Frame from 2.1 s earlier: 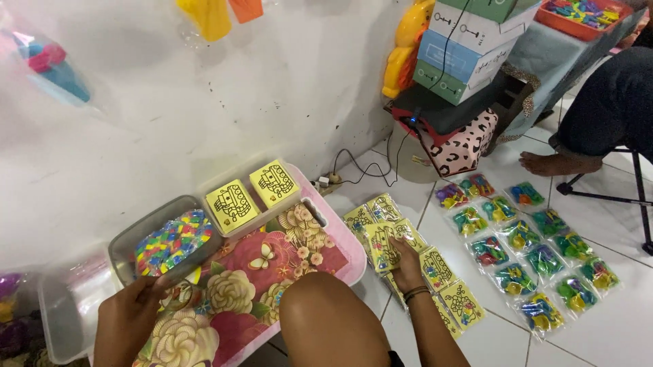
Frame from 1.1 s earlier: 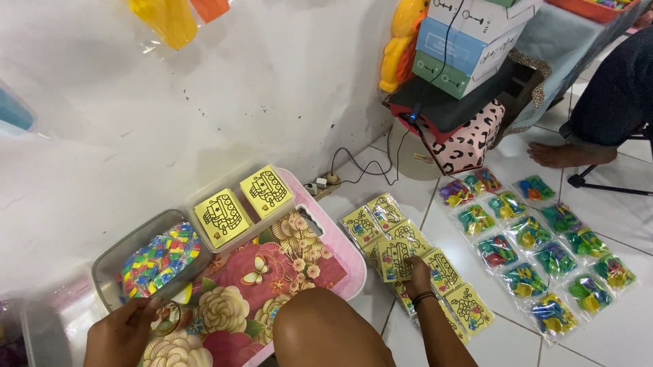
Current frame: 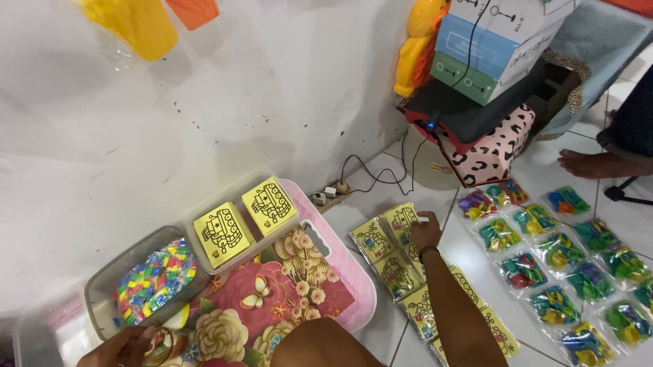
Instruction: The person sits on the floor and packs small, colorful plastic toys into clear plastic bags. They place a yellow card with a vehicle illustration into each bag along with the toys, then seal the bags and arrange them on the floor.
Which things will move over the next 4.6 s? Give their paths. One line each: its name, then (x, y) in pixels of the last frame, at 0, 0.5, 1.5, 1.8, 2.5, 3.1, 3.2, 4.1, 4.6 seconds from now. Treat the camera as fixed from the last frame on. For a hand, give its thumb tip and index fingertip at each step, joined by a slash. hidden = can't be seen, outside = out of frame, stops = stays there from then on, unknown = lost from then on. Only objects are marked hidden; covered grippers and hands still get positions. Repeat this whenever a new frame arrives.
bagged yellow picture card kit: (403, 222) (396, 219) (393, 218) (394, 218) (391, 242) stops
left hand: (149, 334)/(143, 338) (147, 333)/(145, 333) (154, 331)/(151, 330) (154, 333)/(150, 337) (135, 346)/(130, 344) outside outside/(57, 362) (89, 358)/(92, 364) (81, 355)/outside
right hand: (415, 226)/(418, 215) (391, 224)/(404, 208) (389, 233)/(389, 217) (390, 233)/(389, 219) (392, 234)/(388, 216) (173, 325)/(156, 321) outside (136, 354)/(144, 351) (132, 355)/(138, 355)

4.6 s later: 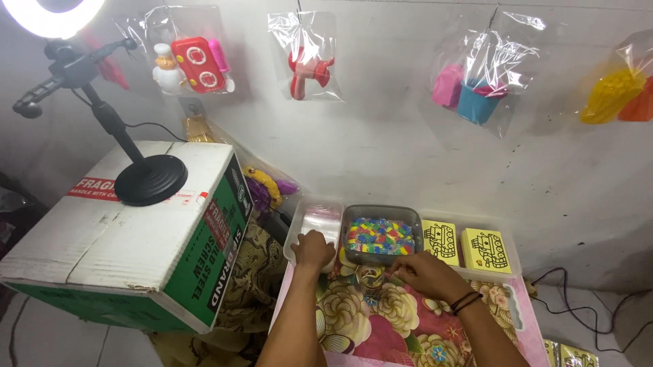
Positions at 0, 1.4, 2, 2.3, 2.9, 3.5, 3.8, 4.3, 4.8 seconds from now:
clear plastic bag: (320, 226) (393, 238) (397, 242) (393, 240) (394, 241) (396, 251) (395, 254) (391, 246) (386, 228)
left hand: (330, 245)/(321, 251) (384, 245)/(367, 235) (376, 245)/(371, 246) (374, 243)/(369, 249) (373, 244)/(369, 250) (390, 249)/(390, 247) (394, 248)/(395, 255) (387, 253)/(386, 252) (370, 233)/(373, 235)
right hand: (398, 273)/(393, 276) (432, 236)/(429, 233) (432, 241)/(427, 243) (431, 243)/(431, 238) (445, 237)/(437, 243) (430, 247)/(404, 233) (430, 243)/(400, 234) (428, 246)/(402, 231) (460, 246)/(461, 243)

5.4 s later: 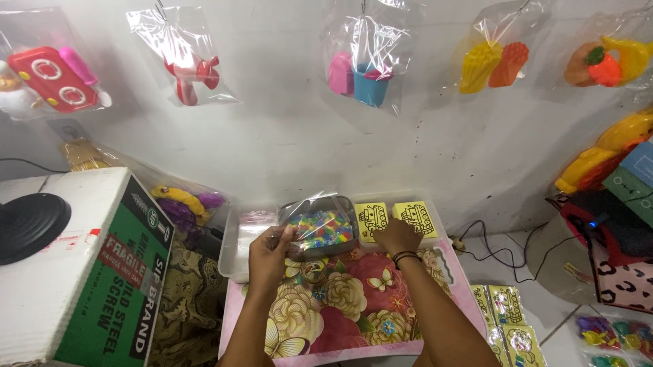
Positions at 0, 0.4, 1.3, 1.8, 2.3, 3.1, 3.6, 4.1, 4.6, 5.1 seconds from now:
clear plastic bag: (314, 217) (313, 218) (314, 220) (315, 220) (315, 224) (313, 226) (315, 232) (310, 241) (311, 238) (313, 235)
yellow card with tank drawing: (372, 219) (370, 219) (366, 216) (365, 209) (361, 210) (347, 216) (337, 220) (333, 222) stops
left hand: (288, 229)/(293, 229) (290, 229)/(296, 229) (292, 230)/(299, 232) (294, 230)/(299, 234) (294, 231)/(300, 234) (293, 232)/(296, 235) (308, 236)/(307, 231) stops
right hand: (375, 232)/(391, 232) (372, 237)/(386, 235) (380, 224)/(380, 202) (378, 218)/(390, 189) (378, 215)/(400, 196) (371, 221)/(393, 195) (364, 223)/(384, 196) (368, 223)/(381, 197) (367, 221)/(376, 199) (373, 218)/(380, 202)

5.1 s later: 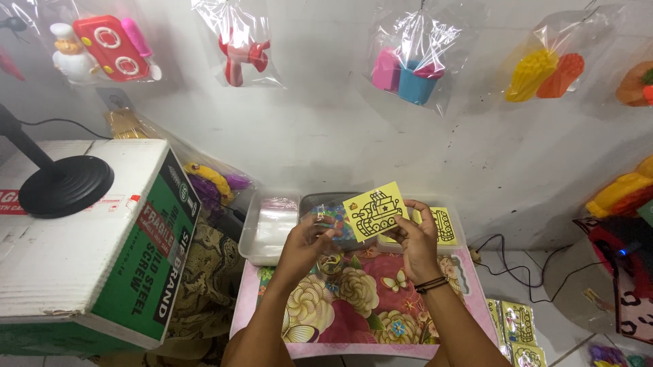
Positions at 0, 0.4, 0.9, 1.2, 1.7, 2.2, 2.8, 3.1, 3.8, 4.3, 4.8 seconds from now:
clear plastic bag: (337, 226) (339, 227) (344, 225) (347, 224) (351, 225) (346, 230) (340, 229) (330, 221) (327, 217) stops
yellow card with tank drawing: (375, 211) (373, 213) (366, 218) (359, 220) (351, 225) (339, 231) (332, 229) (321, 221) stops
left hand: (332, 232)/(334, 221) (334, 233)/(335, 221) (333, 237)/(335, 222) (329, 237)/(329, 221) (331, 239)/(328, 219) (333, 242)/(334, 232) (330, 236)/(323, 217) (320, 226)/(311, 209) (319, 226)/(315, 212) stops
right hand: (397, 216)/(405, 201) (394, 216)/(402, 203) (381, 217)/(392, 205) (380, 218)/(386, 210) (382, 217)/(378, 213) (378, 224)/(372, 224) (363, 231)/(359, 223) (356, 240)/(356, 214) (341, 276)/(340, 264) (340, 275)/(338, 268) (338, 273)/(340, 269)

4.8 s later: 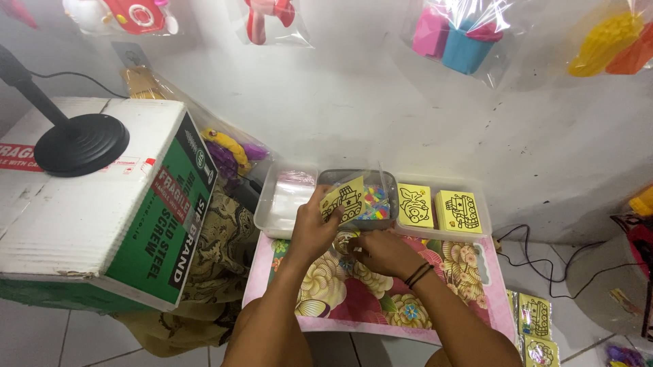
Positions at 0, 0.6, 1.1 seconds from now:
right hand: (355, 257)/(357, 253) (361, 244)/(359, 242) (386, 237)/(383, 228)

